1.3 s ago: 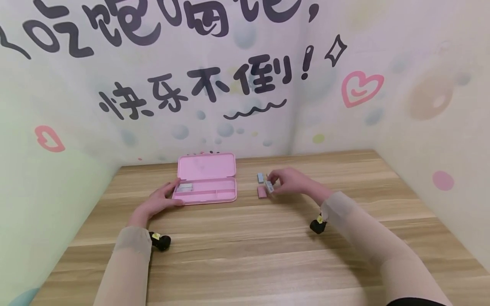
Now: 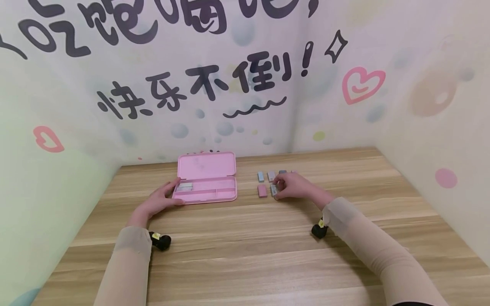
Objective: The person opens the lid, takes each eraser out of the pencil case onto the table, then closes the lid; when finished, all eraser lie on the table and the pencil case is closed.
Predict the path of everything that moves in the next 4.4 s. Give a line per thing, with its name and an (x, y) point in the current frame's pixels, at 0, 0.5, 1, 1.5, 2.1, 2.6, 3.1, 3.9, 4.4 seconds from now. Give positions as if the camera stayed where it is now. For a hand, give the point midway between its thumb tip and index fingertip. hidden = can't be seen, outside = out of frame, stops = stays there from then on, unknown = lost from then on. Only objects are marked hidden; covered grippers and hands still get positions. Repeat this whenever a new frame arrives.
right hand: (273, 191) (274, 188) (249, 172) (209, 177) (193, 182) (186, 183) stops

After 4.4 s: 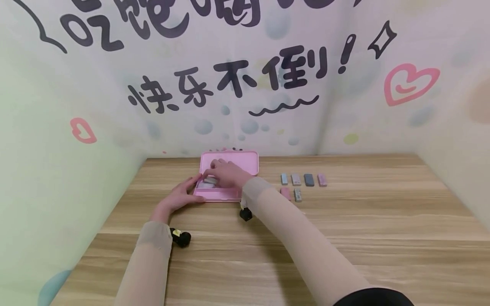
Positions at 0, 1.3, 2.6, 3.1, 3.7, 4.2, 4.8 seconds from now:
white eraser: (211, 180) (230, 175) (260, 169) (279, 170) (301, 184) (315, 194) (314, 196)
right hand: (208, 180) (229, 174) (259, 171) (276, 172) (300, 185) (314, 194) (313, 196)

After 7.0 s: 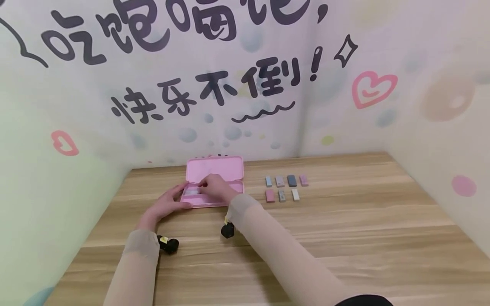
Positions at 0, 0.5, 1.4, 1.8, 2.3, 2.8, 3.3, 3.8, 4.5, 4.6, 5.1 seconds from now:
pale lavender eraser: (192, 191) (192, 191) (192, 190) (197, 186) (212, 180) (236, 176) (267, 177) (287, 182) (296, 181) (297, 181) (302, 181)
right hand: (197, 188) (198, 193) (197, 190) (202, 186) (218, 178) (242, 177) (273, 180) (292, 186) (299, 177) stops

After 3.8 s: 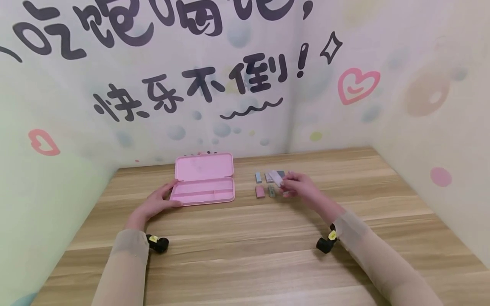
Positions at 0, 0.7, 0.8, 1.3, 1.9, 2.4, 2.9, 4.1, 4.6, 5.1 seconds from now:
pale lavender eraser: (276, 178) (285, 177) (286, 177) (291, 177) (297, 181) (297, 188) (296, 188) hidden (298, 188) (298, 188)
right hand: (281, 182) (287, 173) (287, 174) (290, 175) (298, 178) (297, 184) (294, 185) (253, 174) (227, 175) (224, 178)

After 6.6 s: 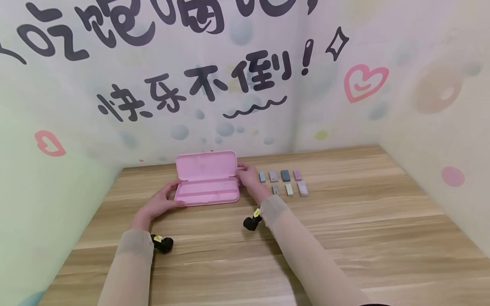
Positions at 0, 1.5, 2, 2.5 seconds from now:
pink pencil case: (207, 180) (205, 190) stops
right hand: (236, 168) (229, 180) (228, 184) (229, 185)

